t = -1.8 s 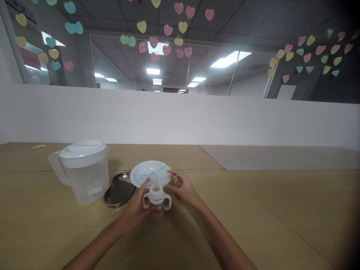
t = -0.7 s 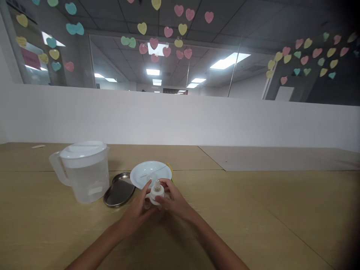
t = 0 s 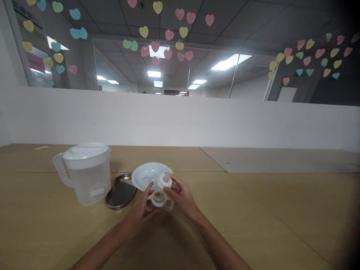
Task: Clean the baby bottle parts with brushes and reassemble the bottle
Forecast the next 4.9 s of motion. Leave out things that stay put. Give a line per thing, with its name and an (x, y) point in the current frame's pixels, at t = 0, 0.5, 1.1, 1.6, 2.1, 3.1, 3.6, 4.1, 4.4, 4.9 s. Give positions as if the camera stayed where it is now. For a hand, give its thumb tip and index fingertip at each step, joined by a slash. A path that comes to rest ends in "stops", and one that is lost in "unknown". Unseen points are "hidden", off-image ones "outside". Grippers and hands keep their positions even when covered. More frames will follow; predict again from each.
white screw collar ring: (165, 182) (174, 161) (159, 168) (159, 167) (159, 168) (160, 175) (158, 184) stops
silicone bottle nipple: (167, 177) (179, 156) (160, 162) (159, 162) hidden hidden (150, 181) stops
translucent lidded pitcher: (88, 173) (88, 173) (88, 173) (88, 173) (88, 173) (88, 173) (88, 173) (91, 172) (99, 155) (118, 162)
left hand: (158, 208)/(153, 183) (159, 208)/(154, 182) (159, 208)/(154, 182) (159, 208)/(154, 183) (159, 209)/(154, 183) (158, 208)/(154, 183) (118, 179)/(113, 167) (61, 155)/(76, 159) (90, 133)/(85, 132) (133, 141)/(127, 140)
right hand: (165, 187)/(164, 174) (174, 164)/(176, 156) (157, 168)/(159, 166) (156, 170)/(158, 164) (158, 173)/(160, 170) (160, 180)/(159, 170) (160, 179)/(163, 185) (182, 179)/(178, 179) (188, 184)/(184, 186) (186, 190)/(184, 191)

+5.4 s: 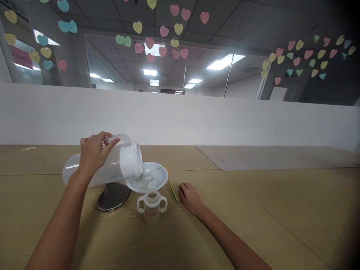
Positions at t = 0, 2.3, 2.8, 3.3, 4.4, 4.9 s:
translucent lidded pitcher: (107, 164) (85, 172) (81, 173) stops
yellow sponge brush with green handle: (172, 187) (172, 187) (174, 178) (192, 174) (184, 171) (180, 167)
bottle straw with disc and white weight: hidden (142, 178) (142, 178) (142, 178) (146, 178) (151, 158)
left hand: (117, 139)/(112, 139) (62, 151)/(67, 155) unknown
right hand: (180, 190)/(179, 190) (172, 192)/(169, 191) (180, 192)/(176, 184) (184, 189)/(187, 182) (181, 188)/(180, 182) (182, 185)/(179, 181)

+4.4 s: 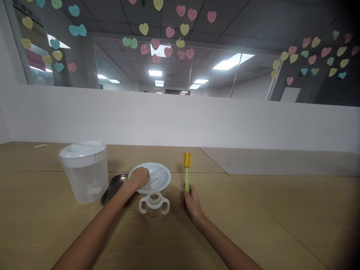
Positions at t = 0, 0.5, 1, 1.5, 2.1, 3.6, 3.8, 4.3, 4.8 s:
yellow sponge brush with green handle: (187, 173) (182, 169) (173, 173) (172, 174) (172, 172) (170, 174) (170, 174) (170, 174) (168, 177)
bottle straw with disc and white weight: (148, 178) (155, 159) (158, 160) (159, 162) (157, 163) (113, 194) (112, 197) stops
clear plastic bottle cap: (154, 179) (154, 179) (154, 179) (154, 179) (154, 179) (154, 179) (154, 179) (153, 178) (150, 162)
left hand: (148, 175)/(146, 178) (155, 163)/(156, 160) (159, 160)/(157, 160) (159, 158)/(158, 165) (155, 162)/(156, 163) (119, 188)/(119, 183) (122, 183)/(123, 178) (151, 180)/(153, 174) (147, 154)/(151, 153)
right hand: (184, 190)/(183, 185) (185, 188)/(182, 183) (180, 189)/(175, 189) (179, 191)/(175, 192) (180, 189)/(174, 186) (180, 189)/(174, 186) (180, 189)/(175, 186) (180, 189)/(175, 186) (178, 190)/(172, 188)

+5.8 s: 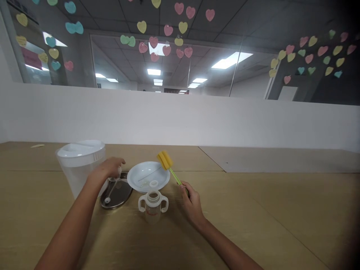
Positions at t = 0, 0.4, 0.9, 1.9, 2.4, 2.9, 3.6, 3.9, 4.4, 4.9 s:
white screw collar ring: (154, 184) (154, 184) (154, 184) (154, 184) (154, 184) (154, 184) (153, 166) (160, 157) (153, 153) (146, 161)
silicone bottle nipple: (145, 182) (145, 182) (145, 182) (152, 160) (120, 177) (120, 192) stops
yellow sponge brush with green handle: (172, 171) (170, 171) (170, 173) (167, 176) (168, 175) (168, 176) (170, 173) (170, 175) (170, 176) (188, 162)
clear plastic bottle cap: (115, 173) (122, 182) stops
left hand: (114, 175)/(124, 164) (120, 182)/(129, 175) (128, 173)/(135, 163) (151, 161)/(154, 155) (117, 180)/(121, 175) unknown
right hand: (181, 186)/(176, 185) (180, 186)/(175, 186) (180, 186)/(175, 186) (177, 191)/(170, 187) (178, 187)/(172, 187) (177, 187)/(172, 187) (179, 186)/(174, 187) (180, 190)/(174, 188) (181, 192)/(175, 190) (192, 179)/(188, 179)

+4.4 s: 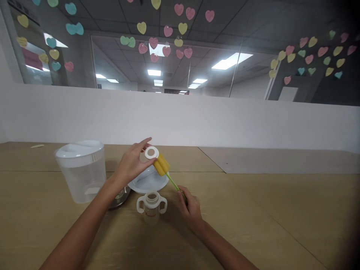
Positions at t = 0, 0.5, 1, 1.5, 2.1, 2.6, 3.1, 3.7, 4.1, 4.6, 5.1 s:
clear baby bottle with white handles: (152, 207) (152, 207) (152, 207) (152, 207) (151, 175) (138, 165) (157, 177) (154, 176) (144, 170) (148, 172) (130, 159)
white screw collar ring: (151, 153) (144, 162) (118, 190) (119, 193) stops
yellow sponge brush with green handle: (169, 176) (188, 163) (186, 164) (185, 164) (182, 165) (163, 177) (169, 188) (166, 186) (164, 183) (164, 183) (181, 165)
left hand: (155, 158)/(152, 139) (145, 167)/(151, 148) (117, 190)/(122, 181) (140, 178)/(138, 175) (152, 185)/(155, 169) (141, 165)/(149, 159) (156, 180)/(163, 174) (153, 180)/(164, 170) (146, 173)/(155, 164) (149, 177)/(159, 166) (133, 162)/(144, 157)
right hand: (180, 193)/(175, 191) (192, 180)/(188, 179) (192, 181)/(188, 179) (190, 181)/(186, 180) (189, 183)/(187, 182) (178, 193)/(176, 190) (175, 195)/(174, 194) (176, 194)/(177, 198) (178, 195)/(175, 195) (178, 195)/(174, 196) (198, 175)/(193, 186)

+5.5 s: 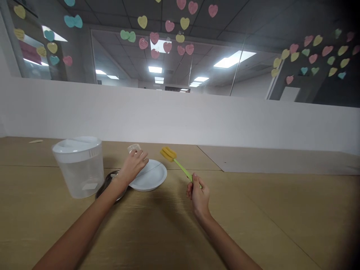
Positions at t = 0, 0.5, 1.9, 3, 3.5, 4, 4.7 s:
clear baby bottle with white handles: (136, 157) (139, 150) (147, 204) (143, 203) stops
yellow sponge brush with green handle: (178, 164) (177, 164) hidden (170, 182) (170, 182) (169, 181) (168, 171)
bottle straw with disc and white weight: (104, 193) (104, 193) (104, 193) (104, 193) (99, 194) (99, 181) (123, 161)
left hand: (143, 162)/(146, 164) (144, 155)/(139, 136) (144, 215)/(160, 187) (116, 178)/(115, 178) (117, 188)/(115, 187) (107, 176)/(113, 173) (138, 164)/(140, 165)

